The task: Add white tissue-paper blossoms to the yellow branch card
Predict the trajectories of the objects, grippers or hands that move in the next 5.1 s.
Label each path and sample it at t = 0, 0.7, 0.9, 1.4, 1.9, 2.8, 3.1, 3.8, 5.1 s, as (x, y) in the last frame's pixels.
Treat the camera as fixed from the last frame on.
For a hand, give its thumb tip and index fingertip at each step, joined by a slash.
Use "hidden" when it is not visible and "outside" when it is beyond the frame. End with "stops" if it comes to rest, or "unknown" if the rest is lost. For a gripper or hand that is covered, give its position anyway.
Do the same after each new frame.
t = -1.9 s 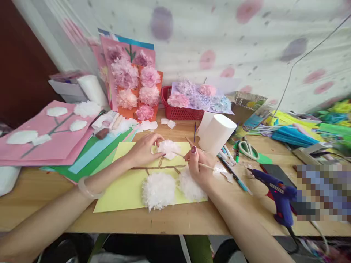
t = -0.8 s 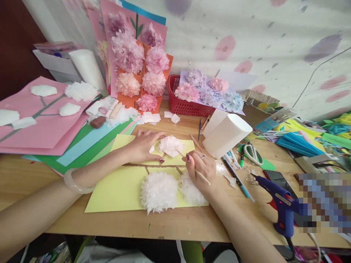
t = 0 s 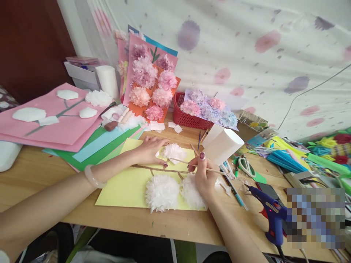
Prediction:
thin wooden stick: (197, 167) (209, 171) (203, 173) (201, 175) (197, 171) (197, 170) (195, 171) (191, 170) (203, 177)
small white tissue square: hidden hidden hidden hidden (158, 140) (176, 157) (177, 159) (175, 156) hidden
left hand: (167, 164)/(171, 143) (156, 130)/(152, 135) (135, 116)/(137, 116) (138, 122)/(141, 115) (160, 138)/(161, 127) (170, 153)/(175, 142) (163, 165)/(171, 139) (163, 166)/(172, 140) (133, 129)/(136, 118)
right hand: (202, 154)/(190, 169) (212, 161)/(198, 169) (204, 164)/(192, 169) (201, 165)/(192, 172) (198, 160)/(188, 171) (198, 161)/(190, 171) (194, 162)/(189, 171) (189, 162)/(186, 171) (202, 166)/(194, 177)

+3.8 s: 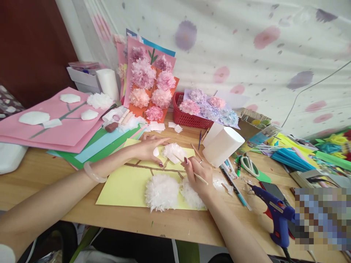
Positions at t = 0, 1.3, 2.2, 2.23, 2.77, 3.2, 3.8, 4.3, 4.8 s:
thin wooden stick: (190, 169) (202, 175) (203, 173) (204, 173) (207, 167) (207, 163) (207, 159) (213, 163) (203, 165)
small white tissue square: hidden (134, 123) (154, 135) (156, 138) (164, 167) (173, 164) (179, 159) (182, 158) (181, 157)
left hand: (163, 165)/(172, 140) (133, 129)/(136, 119) (153, 134)/(154, 123) (155, 138)/(157, 125) (163, 165)/(169, 162) (171, 163)/(173, 160) (176, 160)/(178, 157) (179, 154)/(180, 148) (167, 163)/(169, 142)
right hand: (188, 160)/(185, 170) (201, 164)/(193, 176) (203, 162)/(194, 172) (203, 162)/(193, 172) (209, 155)/(196, 166) (210, 151)/(197, 162) (211, 147)/(197, 159) (219, 150)/(202, 163) (205, 154)/(195, 167)

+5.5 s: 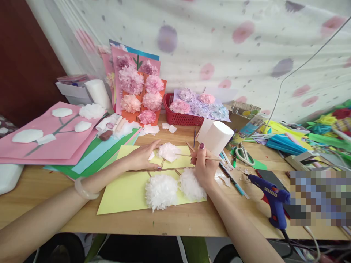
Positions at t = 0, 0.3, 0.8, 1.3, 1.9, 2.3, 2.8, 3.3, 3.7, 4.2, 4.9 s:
thin wooden stick: (200, 157) (197, 157) (201, 158) (194, 156) (192, 158) stops
small white tissue square: hidden hidden hidden hidden hidden hidden hidden hidden (124, 123) (126, 127) (164, 156)
left hand: (161, 168)/(164, 140) (161, 169)/(164, 142) (161, 169)/(164, 143) (166, 150)/(165, 147) (164, 153)/(164, 147) (163, 149)/(164, 148) (119, 121)/(121, 119) (126, 133)/(132, 123) (129, 130)/(126, 116) (127, 124)/(123, 114) (161, 157)/(161, 146)
right hand: (201, 145)/(192, 158) (198, 146)/(191, 159) (205, 145)/(193, 158) (194, 146)/(188, 159) (190, 147)/(185, 159) (190, 147)/(186, 159) (189, 150)/(186, 160) stops

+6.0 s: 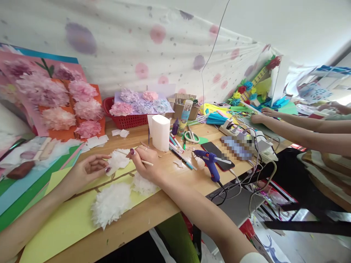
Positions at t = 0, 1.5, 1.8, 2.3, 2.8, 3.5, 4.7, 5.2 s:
thin wooden stick: (136, 159) (136, 158) (136, 154) (134, 160) (132, 164) (120, 140) (143, 153) (138, 158)
yellow branch card: (88, 199) (88, 199) (88, 199) (88, 199) (88, 199) (61, 211) (71, 207) (71, 207)
small white tissue square: (112, 169) (105, 162) (117, 161) (121, 161) (111, 162) hidden hidden hidden
left hand: (110, 171)/(108, 159) (101, 162)/(99, 155) (110, 161)/(108, 161) (115, 161)/(115, 160) (116, 173)/(115, 150) (114, 174)/(114, 150) (60, 152)/(65, 142) (81, 156)/(77, 146)
right hand: (132, 151)/(130, 161) (133, 149)/(129, 163) (134, 145)/(132, 158) (131, 151)/(130, 164) (124, 157)/(131, 168) (108, 128)/(118, 148) (135, 144)/(137, 156) (136, 147)/(135, 160)

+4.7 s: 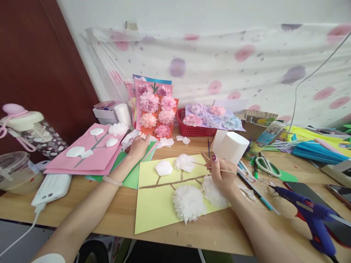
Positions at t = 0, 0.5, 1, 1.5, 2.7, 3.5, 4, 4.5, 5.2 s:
thin wooden stick: (216, 168) (213, 171) (205, 169) (208, 169) (195, 172) (196, 168) (230, 250) (257, 216) hidden
yellow branch card: (178, 189) (178, 189) (178, 189) (178, 189) (172, 193) (173, 192) (168, 193) stops
small white tissue square: hidden (162, 148) (168, 158) (185, 165) (182, 164) hidden hidden hidden hidden
left hand: (148, 144)/(150, 137) (160, 151)/(158, 143) (166, 158)/(167, 153) (180, 166)/(180, 161) (178, 181)/(178, 155) (177, 180)/(176, 155) (177, 181)/(176, 157) (173, 184)/(176, 160) (172, 184)/(176, 162)
right hand: (214, 158)/(206, 168) (217, 160)/(205, 171) (206, 158)/(198, 171) (210, 158)/(201, 170) (190, 164)/(193, 176) (194, 159)/(191, 170) outside (272, 256)/(257, 234) (268, 215)/(277, 235)

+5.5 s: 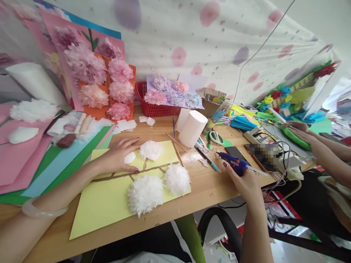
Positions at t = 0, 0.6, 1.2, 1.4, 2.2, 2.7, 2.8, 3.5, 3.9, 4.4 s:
blue hot glue gun: (236, 163) (214, 162) (167, 156) (164, 153) (164, 154) (158, 153) (158, 152) (161, 153) (159, 153) (165, 154)
left hand: (140, 171)/(142, 146) (155, 155)/(153, 142) (150, 149)/(151, 143) (148, 149)/(151, 144) stops
right hand: (226, 164)/(230, 169) (201, 165)/(207, 169) (160, 162)/(175, 166) (157, 158)/(173, 164) (158, 157)/(171, 165) (153, 156)/(169, 164) (153, 156)/(168, 163) (156, 155)/(169, 163) (154, 155)/(170, 163) (159, 159)/(173, 166)

